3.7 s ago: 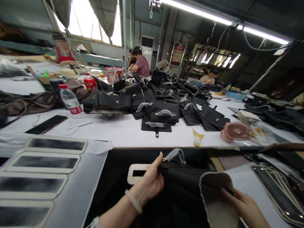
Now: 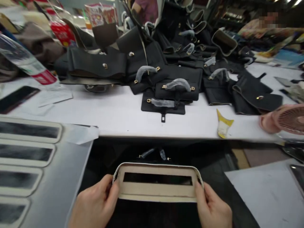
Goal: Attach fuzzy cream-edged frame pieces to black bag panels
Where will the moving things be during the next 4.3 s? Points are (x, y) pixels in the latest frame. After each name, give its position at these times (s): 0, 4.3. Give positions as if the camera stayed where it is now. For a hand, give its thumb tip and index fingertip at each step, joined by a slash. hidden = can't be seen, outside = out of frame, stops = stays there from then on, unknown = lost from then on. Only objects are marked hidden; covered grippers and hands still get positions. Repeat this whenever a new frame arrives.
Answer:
left hand: (116, 181)/(110, 195) outside
right hand: (196, 184)/(193, 185) (74, 148)/(72, 139)

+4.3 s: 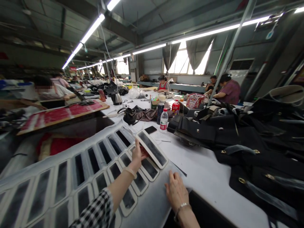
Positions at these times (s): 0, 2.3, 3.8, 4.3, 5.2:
cream-edged black panel: (152, 148) hidden outside outside outside

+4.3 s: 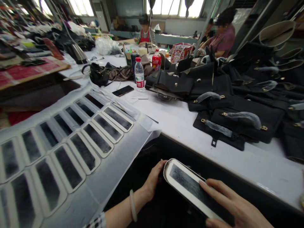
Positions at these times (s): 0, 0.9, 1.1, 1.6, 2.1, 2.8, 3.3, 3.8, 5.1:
black bag body with handle: (183, 201) (175, 193) (171, 189) (168, 188) (169, 186) (167, 186) (168, 186) (172, 184) (203, 210)
cream-edged black panel: (199, 193) (197, 187) (195, 185) (196, 187) (197, 189) (196, 189) (198, 190) (197, 189) (200, 193)
left hand: (162, 160)/(171, 163) (164, 159)/(173, 161) (163, 159)/(173, 160) (165, 161)/(173, 161) (167, 161)/(174, 161) (167, 162)/(175, 161) (169, 165)/(176, 162) (171, 164)/(176, 162) (175, 167)/(190, 170)
right hand: (208, 211)/(200, 182) (186, 185)/(183, 175) (178, 183)/(174, 173) (176, 181)/(169, 168) (176, 182)/(170, 168) (178, 181)/(171, 166) (177, 182)/(169, 165) (178, 183)/(171, 165) (210, 192)/(204, 180)

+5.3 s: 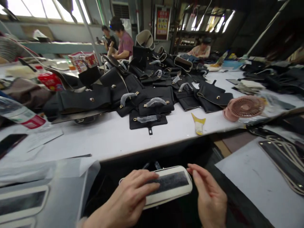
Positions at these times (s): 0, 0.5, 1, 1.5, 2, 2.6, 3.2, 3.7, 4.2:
black bag body with handle: (161, 208) (161, 192) (170, 197) (181, 203) (168, 206) (160, 206) (159, 204) (157, 202) (157, 198)
cream-edged black panel: (156, 186) (157, 185) (159, 184) (158, 186) (155, 187) (152, 192) stops
left hand: (143, 191)/(161, 186) (182, 194)/(190, 186) (185, 198)/(192, 187) (184, 197)/(193, 191) (180, 187)/(186, 183) (185, 169)/(188, 173) (183, 168)/(188, 174) (182, 168)/(188, 173) (183, 173)/(183, 175)
right hand: (191, 172)/(188, 167) (178, 173)/(171, 172) unknown

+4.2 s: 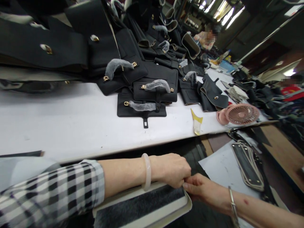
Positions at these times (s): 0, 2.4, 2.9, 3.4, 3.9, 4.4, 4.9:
black bag body with handle: (152, 218) (136, 181) (134, 181) (142, 178) (141, 207) (145, 204) (140, 209)
cream-edged black panel: (142, 206) (155, 201) (155, 197) (153, 202) (149, 201) (152, 193) (148, 197)
left hand: (183, 182)/(180, 183) (174, 188)/(175, 176) (173, 184)/(174, 175) (171, 192)/(173, 181) (171, 193)/(171, 179) (110, 164)/(113, 169) unknown
right hand: (183, 188)/(183, 196) (138, 166)/(139, 169) (135, 166)/(136, 169) (147, 153)/(147, 157) (140, 154)/(144, 163) (141, 153)/(147, 166) (139, 160)/(148, 170)

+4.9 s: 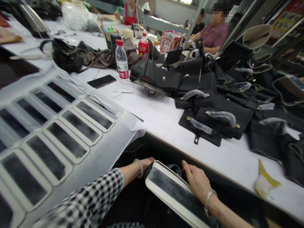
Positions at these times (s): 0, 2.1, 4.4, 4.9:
black bag body with handle: (169, 196) (151, 191) (171, 209) (171, 204)
cream-edged black panel: (178, 194) (169, 190) (180, 197) (178, 195)
right hand: (184, 161)/(184, 176) (159, 166)/(153, 159) unknown

